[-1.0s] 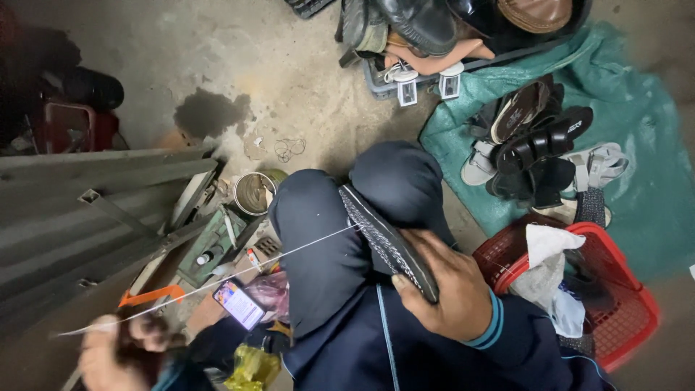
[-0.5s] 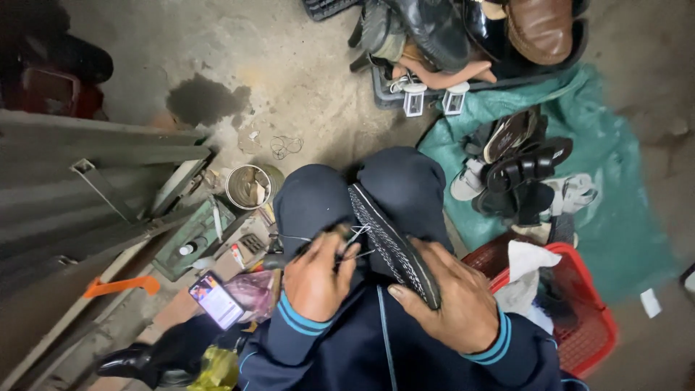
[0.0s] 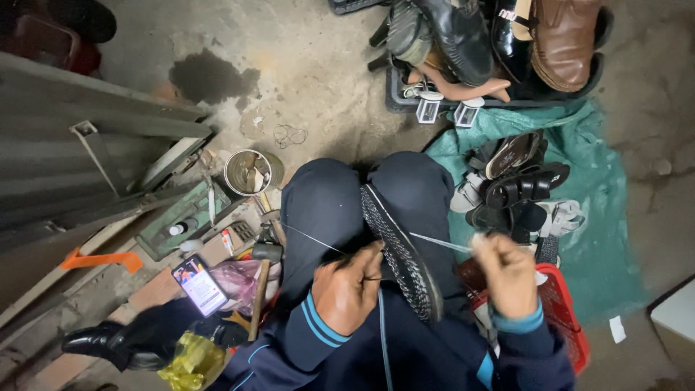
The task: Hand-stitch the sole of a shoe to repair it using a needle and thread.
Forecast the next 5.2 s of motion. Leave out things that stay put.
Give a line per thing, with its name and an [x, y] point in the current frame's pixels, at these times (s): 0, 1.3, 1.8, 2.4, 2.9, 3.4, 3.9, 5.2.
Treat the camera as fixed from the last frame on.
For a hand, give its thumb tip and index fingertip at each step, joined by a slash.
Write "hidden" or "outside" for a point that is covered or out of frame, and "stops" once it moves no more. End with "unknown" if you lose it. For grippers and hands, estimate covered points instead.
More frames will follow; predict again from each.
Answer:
black shoe sole with white stitching: [400, 252] [437, 234] [446, 236] [422, 249] [395, 258] [395, 258] [388, 261] [400, 258]
stitching awl needle: [361, 257] [405, 234] [399, 235] hidden hidden hidden hidden [358, 256]
white thread: [324, 243] [365, 227] [363, 228] [426, 232] [401, 231] [401, 231] [399, 233] [387, 246]
left hand: [377, 262]/[382, 241] [394, 255]/[415, 231] [379, 261]/[411, 231] [372, 244]/[388, 228] [368, 237]/[361, 244] [374, 236]/[367, 241] [376, 236]/[369, 241] [392, 272]/[356, 260]
right hand: [475, 240]/[486, 269] [468, 257]/[456, 252] [464, 266]/[463, 248] [416, 331]/[440, 248] [422, 257]/[424, 259] [428, 270]/[422, 271] [407, 249]/[398, 231] [458, 307]/[459, 294]

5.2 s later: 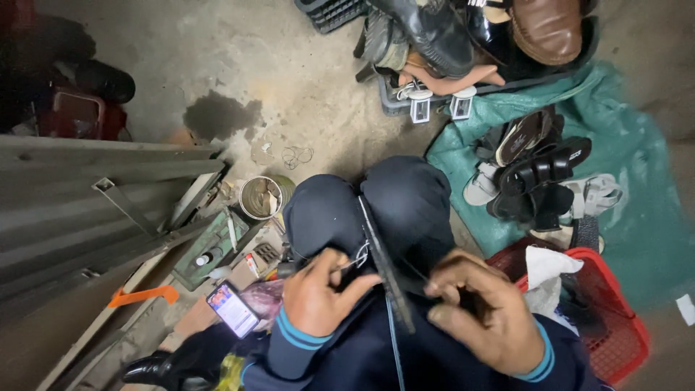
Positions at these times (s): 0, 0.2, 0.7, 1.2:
black shoe sole with white stitching: [386, 264] [395, 257] [403, 241] [416, 235]
stitching awl needle: [343, 267] [352, 265] [362, 239] [359, 251]
left hand: [378, 279]/[342, 271] [387, 274]/[354, 267] [366, 253]/[368, 235] [372, 260]/[353, 282]
right hand: [428, 310]/[430, 297] [400, 302]/[420, 239] [426, 267]/[434, 273] [443, 259]/[449, 272]

